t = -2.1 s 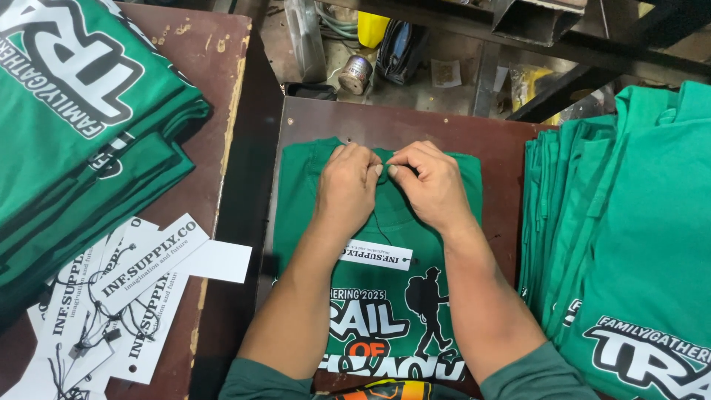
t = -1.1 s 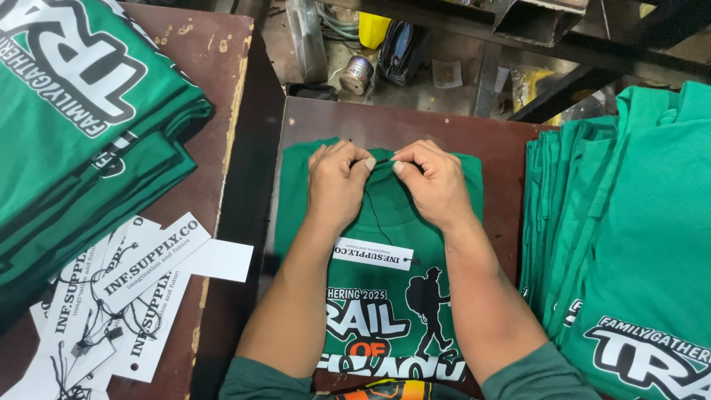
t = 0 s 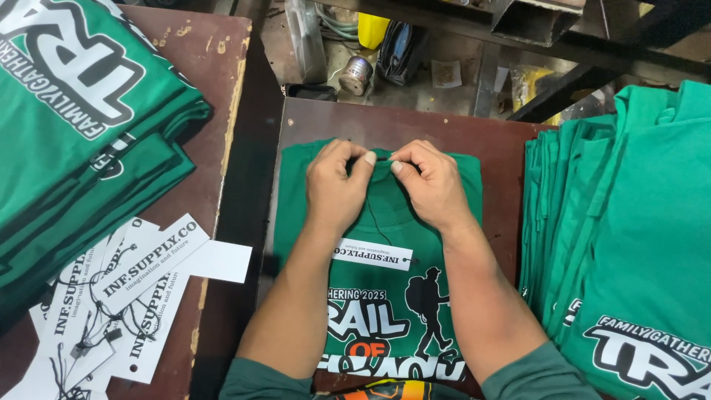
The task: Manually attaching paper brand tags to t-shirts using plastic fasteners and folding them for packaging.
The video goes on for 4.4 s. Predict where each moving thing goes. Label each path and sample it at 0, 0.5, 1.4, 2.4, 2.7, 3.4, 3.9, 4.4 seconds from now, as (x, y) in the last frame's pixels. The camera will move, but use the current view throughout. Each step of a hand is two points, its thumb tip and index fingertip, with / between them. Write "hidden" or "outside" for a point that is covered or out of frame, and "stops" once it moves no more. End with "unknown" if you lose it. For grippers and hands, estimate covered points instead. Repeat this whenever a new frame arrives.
white paper brand tag with black string: (373, 254) (373, 254) (374, 254) (374, 255) (375, 255) (372, 238) (378, 186) (376, 196)
left hand: (370, 157)/(368, 159) (371, 164)/(374, 165) (379, 171)/(376, 171) (380, 170)/(377, 169) (383, 170)/(379, 170) (365, 169)/(363, 163) (357, 155)/(353, 145) (358, 150)/(356, 145)
right hand: (394, 161)/(393, 166) (393, 161)/(391, 167) (397, 157)/(392, 162) (388, 163)/(392, 171) (392, 163)/(395, 173) (487, 135)/(488, 135) (518, 142)/(525, 143) (476, 256)/(465, 260)

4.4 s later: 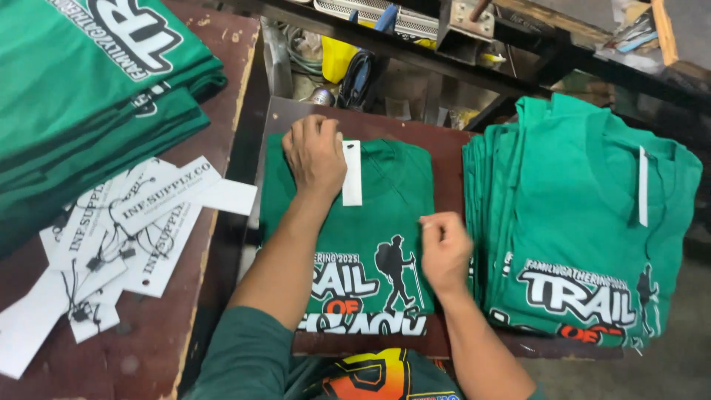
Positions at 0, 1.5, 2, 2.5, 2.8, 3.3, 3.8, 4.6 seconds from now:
left hand: (337, 136)/(336, 131) (404, 264)/(408, 234) (397, 297)/(414, 263) (401, 286)/(410, 252) (403, 291)/(412, 258) (409, 295)/(417, 258) (424, 297)/(396, 236) (342, 122)/(345, 113)
right hand: (433, 221)/(424, 224) (425, 258)/(421, 248) (444, 246)/(443, 233) (463, 243)/(452, 230) (461, 245)/(451, 227) (473, 237)/(423, 217) (443, 230)/(397, 221) (412, 233)/(393, 232)

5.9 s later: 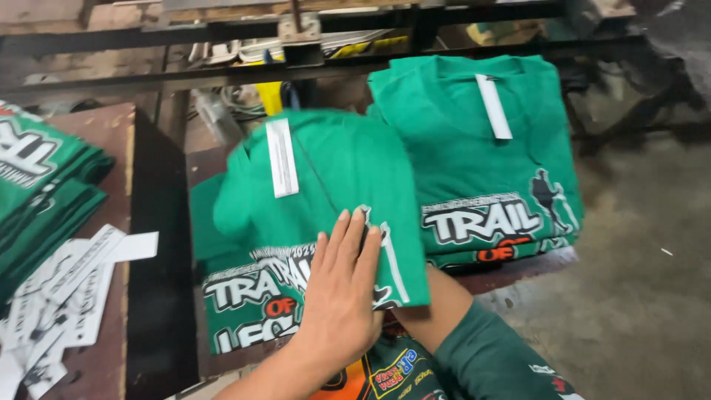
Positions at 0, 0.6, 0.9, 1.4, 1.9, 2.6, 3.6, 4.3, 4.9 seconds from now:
folded green printed t-shirt: (328, 217) (509, 139) (490, 145) (500, 149) (514, 143) (488, 143) (442, 157) stops
white paper brand tag with black string: (282, 158) (496, 73) (485, 87) stops
white paper brand tag with black string: (84, 264) (84, 264) (84, 264) (84, 264) (84, 264) (84, 264) (84, 264) (106, 260) outside
left hand: (370, 305)/(376, 231) (582, 192)/(592, 155) (538, 237)/(562, 186) (442, 204)/(449, 195) (448, 200)/(461, 190) (486, 107)/(477, 70) (336, 182)/(296, 143) (112, 272)/(71, 281) outside
right hand: (435, 172)/(396, 166) (539, 140)/(494, 138) (552, 138)/(505, 139) (600, 79)/(539, 83) (589, 85)/(569, 79) (564, 94)/(596, 45) (436, 68)/(441, 32) (232, 236)/(227, 224) (232, 226)/(220, 222)

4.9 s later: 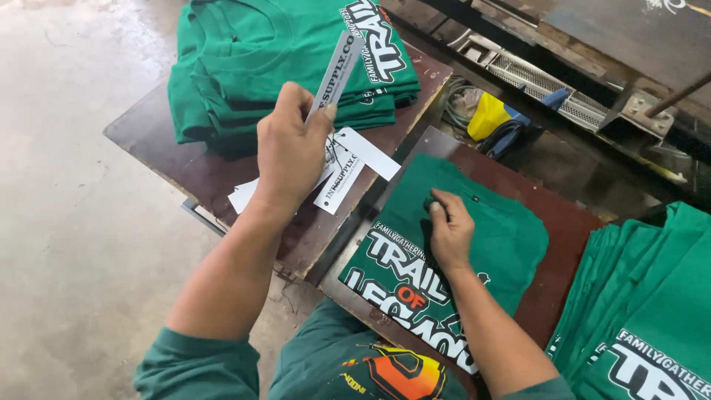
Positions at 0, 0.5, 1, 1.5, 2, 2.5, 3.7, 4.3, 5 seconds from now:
white paper brand tag with black string: (337, 73) (475, 88) (387, 77) (332, 141) (320, 147) stops
white paper brand tag with black string: hidden (400, 235) (387, 231) (406, 214) (470, 225) (429, 227) hidden hidden (425, 239)
left hand: (329, 110)/(316, 116) (456, 127)/(429, 133) (383, 98)/(360, 107) (337, 166)/(331, 142) (474, 239)/(475, 224) (436, 232)/(426, 197) (472, 213)/(465, 217) (478, 187)/(475, 185) (467, 189)/(466, 187)
right hand: (436, 204)/(431, 193) (420, 198)/(431, 150) (411, 229)/(414, 204) (429, 226)/(435, 225) (484, 225)/(488, 213) (492, 240)/(489, 234) (508, 205)/(507, 201) (492, 207)/(493, 200) (478, 200)/(480, 200)

